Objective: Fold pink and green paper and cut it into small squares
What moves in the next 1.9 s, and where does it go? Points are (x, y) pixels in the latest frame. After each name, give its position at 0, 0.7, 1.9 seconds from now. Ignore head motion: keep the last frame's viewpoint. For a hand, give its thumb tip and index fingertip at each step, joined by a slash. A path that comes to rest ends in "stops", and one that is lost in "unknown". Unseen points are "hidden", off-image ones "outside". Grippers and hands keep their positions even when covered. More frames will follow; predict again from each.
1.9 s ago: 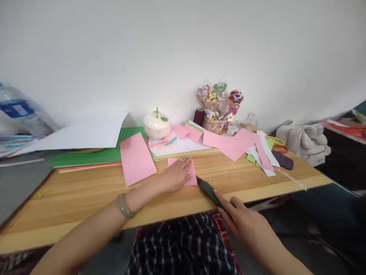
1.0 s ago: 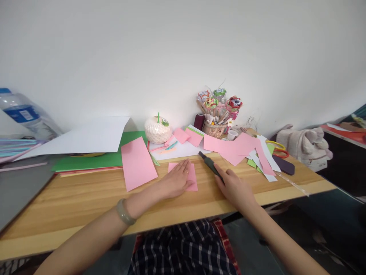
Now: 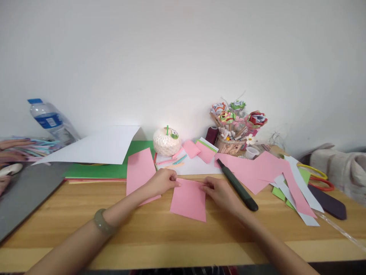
small pink paper square: (189, 199) (193, 179) (196, 199)
small pink paper square: hidden (172, 192) (140, 173)
left hand: (181, 185)/(175, 185) (170, 180)/(156, 183) (183, 217)/(186, 220)
right hand: (201, 185)/(204, 191) (208, 173)/(201, 173) (212, 208)/(203, 207)

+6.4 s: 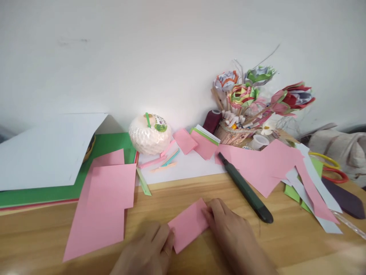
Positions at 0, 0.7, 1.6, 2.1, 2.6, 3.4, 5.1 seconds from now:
dark green craft knife: (245, 188) (245, 188) (245, 188) (245, 188) (245, 188) (236, 177) hidden
left hand: (164, 240)/(167, 242) (171, 252)/(180, 236) (173, 261)/(188, 244) (163, 247)/(180, 239) (161, 242)/(179, 227) (182, 265)/(191, 248) (190, 228)/(201, 207)
right hand: (206, 209)/(211, 217) (211, 210)/(208, 214) (211, 266)/(203, 233) (210, 262)/(201, 231) (190, 268)/(170, 251) (237, 195)/(241, 178) unknown

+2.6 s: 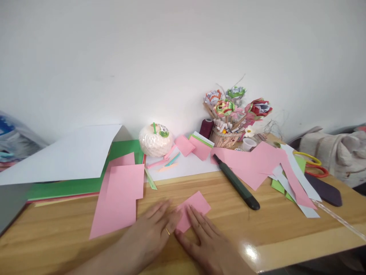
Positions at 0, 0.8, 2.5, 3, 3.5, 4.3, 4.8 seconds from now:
dark green craft knife: (236, 182) (228, 173) hidden outside outside (223, 271) (218, 247)
left hand: (167, 226)/(181, 213) (184, 243)/(191, 230) (190, 212)/(199, 197) (192, 217)/(199, 199) (194, 225)/(201, 204) unknown
right hand: (191, 248)/(174, 229) (229, 187)/(232, 173) unknown

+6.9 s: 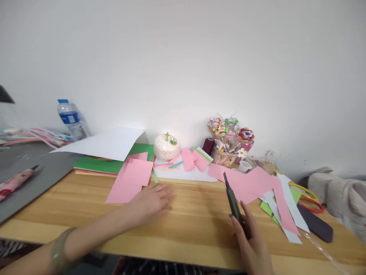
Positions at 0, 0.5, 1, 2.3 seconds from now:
dark green craft knife: (233, 204) (227, 182) (233, 190) (233, 190)
small pink paper square: (138, 173) (137, 171) (182, 205) (186, 201)
left hand: (168, 204)/(175, 197) (126, 179)/(137, 173) (174, 217)/(173, 212) (173, 195)/(173, 199)
right hand: (234, 216)/(238, 201) (229, 188)/(230, 180) (187, 211)/(176, 207) (192, 202)/(198, 197)

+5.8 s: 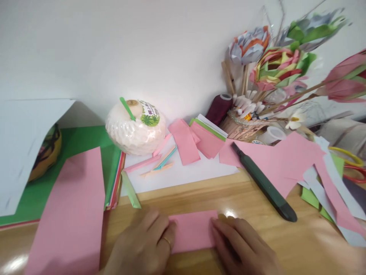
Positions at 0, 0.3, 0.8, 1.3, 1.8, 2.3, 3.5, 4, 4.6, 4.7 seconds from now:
dark green craft knife: (264, 183) (264, 183) (264, 183) (264, 183) (264, 183) (257, 171) outside outside outside outside
small pink paper square: (193, 231) (192, 227) (195, 223) (194, 220) (193, 216) (192, 218) (189, 216) (189, 220) stops
left hand: (169, 227)/(174, 227) (183, 242)/(195, 231) (182, 244)/(191, 232) (196, 261)/(198, 255) (151, 269)/(174, 254) outside/(181, 265) (181, 230)/(194, 213) outside/(194, 220) unknown
right hand: (218, 235)/(212, 223) (220, 235)/(212, 225) outside/(209, 254) outside/(214, 258) outside/(242, 249) (265, 185)/(264, 176) outside outside outside outside

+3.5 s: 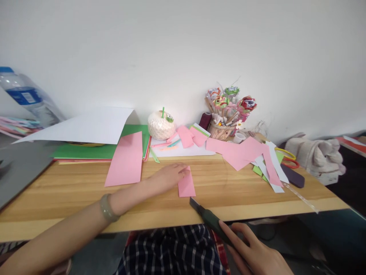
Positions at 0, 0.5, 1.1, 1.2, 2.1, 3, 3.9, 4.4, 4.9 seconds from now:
dark green craft knife: (210, 219) (211, 217) (210, 211) (209, 208) (207, 172) (239, 174) (233, 163) stops
small pink paper square: (186, 182) (186, 181) (186, 180) (186, 180) (188, 182) (186, 138) stops
long pink paper sheet: (126, 160) (126, 160) (126, 160) (126, 160) (126, 160) (126, 160) (151, 192) (185, 204) (191, 180)
left hand: (182, 174)/(189, 170) (187, 193)/(189, 170) unknown
right hand: (236, 247)/(218, 223) (231, 243)/(218, 219) (227, 237)/(219, 213) (225, 231)/(217, 210) (213, 181)/(210, 170) (243, 186)/(241, 173) (201, 189)/(199, 171) (208, 238)/(188, 199) (200, 181)/(200, 177)

